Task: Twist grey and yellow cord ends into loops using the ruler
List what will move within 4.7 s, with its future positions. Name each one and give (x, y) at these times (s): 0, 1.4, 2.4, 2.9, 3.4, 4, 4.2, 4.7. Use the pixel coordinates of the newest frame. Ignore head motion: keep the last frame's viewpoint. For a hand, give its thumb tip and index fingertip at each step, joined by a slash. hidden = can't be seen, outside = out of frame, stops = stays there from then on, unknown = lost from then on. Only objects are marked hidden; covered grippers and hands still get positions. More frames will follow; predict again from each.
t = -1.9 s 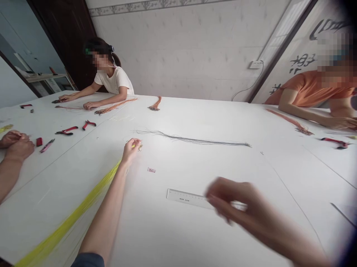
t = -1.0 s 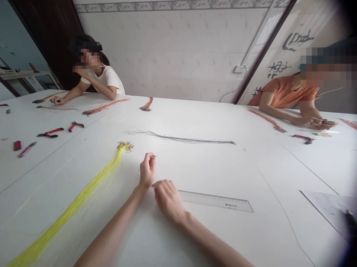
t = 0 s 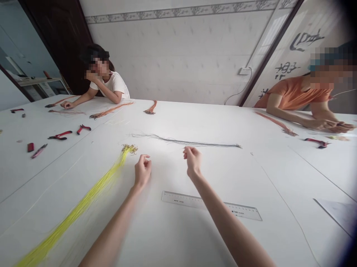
yellow cord with metal hook: (183, 152) (173, 171) (168, 182) (166, 191) stops
left hand: (152, 158)/(151, 159) (170, 181)/(172, 177) (164, 182)/(166, 185) (160, 192)/(163, 195) (161, 194)/(165, 198) (162, 198)/(162, 207) (162, 199)/(163, 206) (162, 200)/(165, 204)
right hand: (186, 146)/(185, 150) (177, 168)/(178, 174) (172, 182)/(171, 185) (173, 190)/(172, 194) (173, 191)/(174, 195) (173, 190)/(174, 194) (173, 190)/(174, 195) (173, 190)/(173, 198)

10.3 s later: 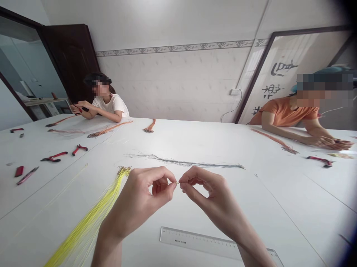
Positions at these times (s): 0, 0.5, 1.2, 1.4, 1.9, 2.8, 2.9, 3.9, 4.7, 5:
yellow cord with metal hook: (178, 183) (178, 187) (177, 188) (178, 189) (179, 190) (181, 193) (181, 193) (180, 191) stops
left hand: (171, 184)/(174, 191) (168, 188)/(171, 194) (166, 189)/(171, 194) (167, 190)/(171, 197) stops
right hand: (183, 183)/(181, 190) (183, 187)/(182, 193) (181, 190)/(183, 195) (182, 193)/(185, 197) (181, 192)/(188, 200) (184, 195)/(191, 202) (184, 195)/(191, 202) stops

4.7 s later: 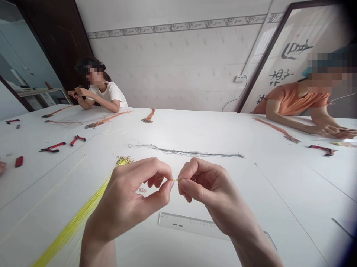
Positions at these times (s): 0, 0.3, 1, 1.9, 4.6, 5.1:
yellow cord with metal hook: (175, 180) (175, 180) (175, 180) (175, 181) (168, 199) (168, 196)
left hand: (163, 177)/(166, 189) (164, 179)/(166, 188) (163, 178)/(165, 188) (164, 179)/(163, 189) (157, 198)/(160, 206) (158, 195)/(161, 203)

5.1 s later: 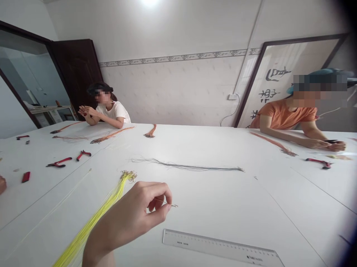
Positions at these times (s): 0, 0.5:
yellow cord with metal hook: (173, 205) (178, 184)
left hand: (164, 204)/(167, 212) (171, 185)/(173, 190)

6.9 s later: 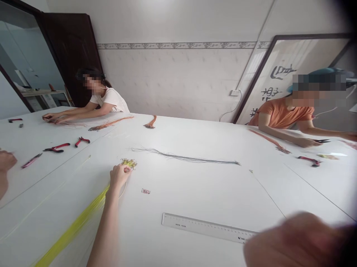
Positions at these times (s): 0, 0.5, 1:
yellow cord with metal hook: hidden (133, 169) (161, 194)
left hand: (132, 169)/(129, 169) (137, 169)/(136, 171) (162, 191)/(161, 198)

